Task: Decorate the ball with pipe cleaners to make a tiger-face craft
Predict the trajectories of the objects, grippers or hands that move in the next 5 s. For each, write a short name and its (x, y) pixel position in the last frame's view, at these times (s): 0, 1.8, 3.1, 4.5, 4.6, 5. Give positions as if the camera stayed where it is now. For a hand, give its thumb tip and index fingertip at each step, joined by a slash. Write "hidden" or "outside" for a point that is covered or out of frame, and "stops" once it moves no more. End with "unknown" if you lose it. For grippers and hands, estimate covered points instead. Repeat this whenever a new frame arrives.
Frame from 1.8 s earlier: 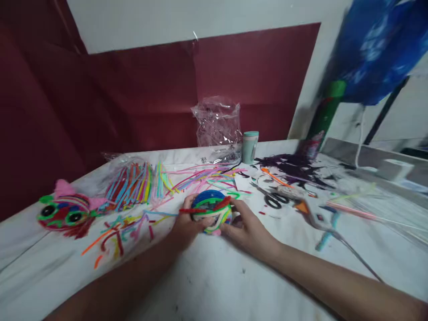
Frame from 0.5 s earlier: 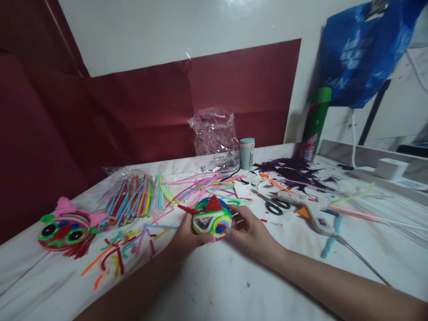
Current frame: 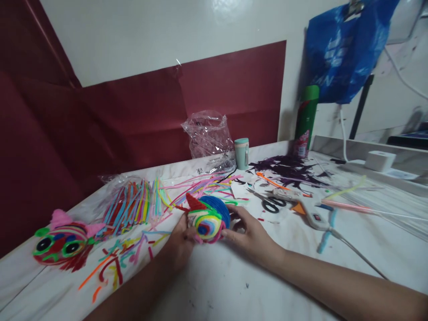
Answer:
pipe-cleaner tiger ball with red ears: (208, 220) (211, 227) (206, 220) (216, 205) (217, 205) (213, 208)
right hand: (221, 231)/(222, 208) (219, 239)/(219, 211) (219, 236)/(220, 223) (226, 214)/(227, 192) (227, 213)/(226, 196) (226, 214)/(228, 204)

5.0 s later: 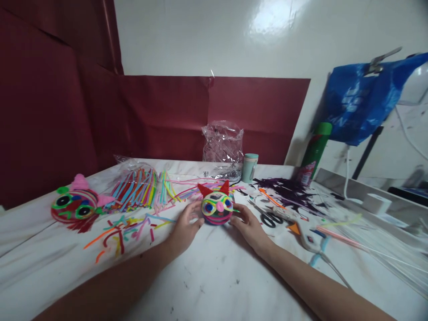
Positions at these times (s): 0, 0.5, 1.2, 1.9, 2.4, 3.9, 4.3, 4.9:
left hand: (204, 216)/(201, 205) (191, 205)/(188, 218) (212, 239)/(210, 248) (209, 248)/(209, 258) (207, 246)/(204, 254) (216, 251)/(212, 257) (208, 236)/(205, 233) (209, 229)/(199, 203)
right hand: (229, 214)/(231, 207) (235, 208)/(242, 221) (219, 248)/(211, 250) (220, 249)/(213, 259) (222, 257)/(212, 254) unknown

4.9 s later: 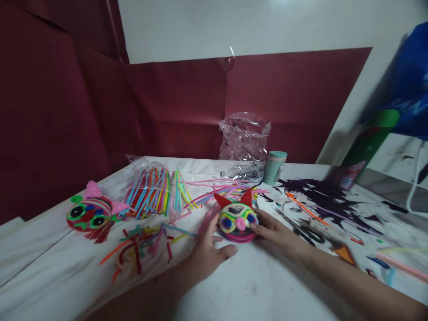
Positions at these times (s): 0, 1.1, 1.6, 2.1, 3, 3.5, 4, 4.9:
pipe-cleaner tiger ball with red ears: (237, 222) (211, 234) (210, 235) (212, 236) (216, 238) (220, 243) stops
loose bunch of long pink, purple and yellow pipe cleaners: (224, 191) (229, 188) (242, 181) (240, 180) (225, 190) (238, 195) stops
left hand: (235, 249)/(220, 213) (217, 244)/(201, 220) (217, 242)/(199, 220) unknown
right hand: (249, 220)/(243, 208) (250, 198)/(246, 197) (260, 176)/(261, 181) (261, 183)/(263, 189) (233, 192)/(231, 197) (201, 205)/(201, 204) (216, 192)/(215, 192) (198, 207)/(187, 208)

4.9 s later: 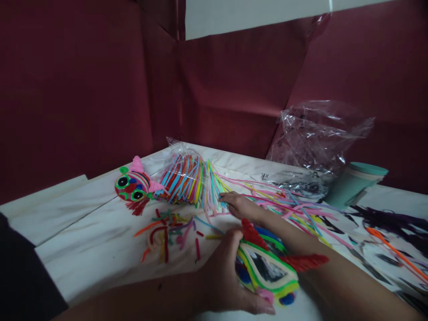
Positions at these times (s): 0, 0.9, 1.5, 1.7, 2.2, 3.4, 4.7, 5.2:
pipe-cleaner tiger ball with red ears: (265, 267) (257, 257) (267, 269) (272, 277) (274, 285) (284, 295) (288, 302) (282, 294)
light blue pipe cleaner piece: (209, 225) (209, 225) (209, 225) (209, 225) (209, 225) (225, 222) (207, 231) hidden
left hand: outside/(253, 236) (267, 296)/(243, 228) outside/(252, 236) outside/(258, 240) outside/(264, 242) outside/(280, 263) outside/(278, 263) (269, 287)/(268, 259)
right hand: (231, 205)/(218, 202) (228, 206)/(217, 201) (234, 194)/(230, 197) (228, 198)/(223, 199) (231, 198)/(229, 203) (216, 207)/(213, 212) (216, 213)/(211, 217) (212, 218)/(210, 219)

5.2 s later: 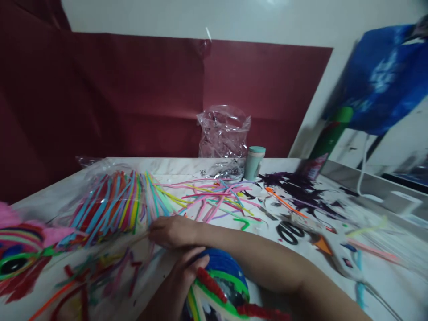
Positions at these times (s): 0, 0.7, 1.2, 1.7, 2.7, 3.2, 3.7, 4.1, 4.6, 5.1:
pipe-cleaner tiger ball with red ears: (217, 287) (217, 284) (218, 282) (218, 289) (220, 295) (211, 283) (212, 281) (212, 284) (181, 242) (182, 251)
light blue pipe cleaner piece: hidden hidden (142, 243) (184, 148) (159, 234) stops
pale pink pipe cleaner piece: hidden hidden hidden (181, 158) (181, 230) stops
short yellow pipe cleaner piece: hidden hidden hidden hidden hidden hidden hidden hidden (202, 181) (185, 248)
right hand: (155, 242)/(153, 244) (157, 240)/(148, 247) (143, 249)/(143, 254) (181, 153)/(176, 156) (175, 204)/(165, 200) (174, 224)/(165, 219) (168, 211)/(163, 214) (159, 229)/(163, 230) (206, 182)/(208, 189) (193, 252)/(198, 259)

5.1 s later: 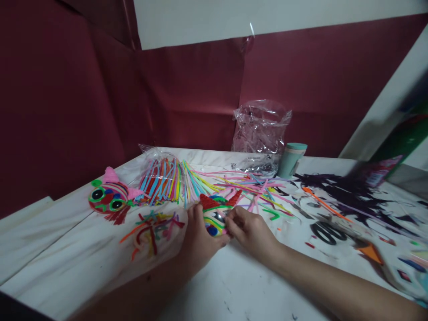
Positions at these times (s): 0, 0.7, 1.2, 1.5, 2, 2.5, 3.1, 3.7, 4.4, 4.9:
pipe-cleaner tiger ball with red ears: (215, 218) (217, 219) (224, 224) (228, 228) (233, 232) (232, 231) (231, 230) (231, 230) (226, 226) (227, 223)
short pink pipe cleaner piece: hidden hidden hidden (228, 143) (202, 186) hidden hidden hidden hidden hidden
left hand: (223, 234)/(206, 205) (223, 228)/(208, 203) (227, 237)/(214, 205) (234, 250)/(222, 209) (238, 265)/(234, 218) (237, 261)/(231, 216) (235, 260)/(228, 214) (237, 259)/(228, 214) (228, 244)/(221, 206) (228, 243)/(217, 205)
right hand: (226, 218)/(230, 225) (229, 221)/(231, 228) (247, 178)/(246, 182) (229, 148)/(231, 151) (201, 184)/(201, 188) (204, 189)/(197, 193) (192, 197)/(189, 200) unknown

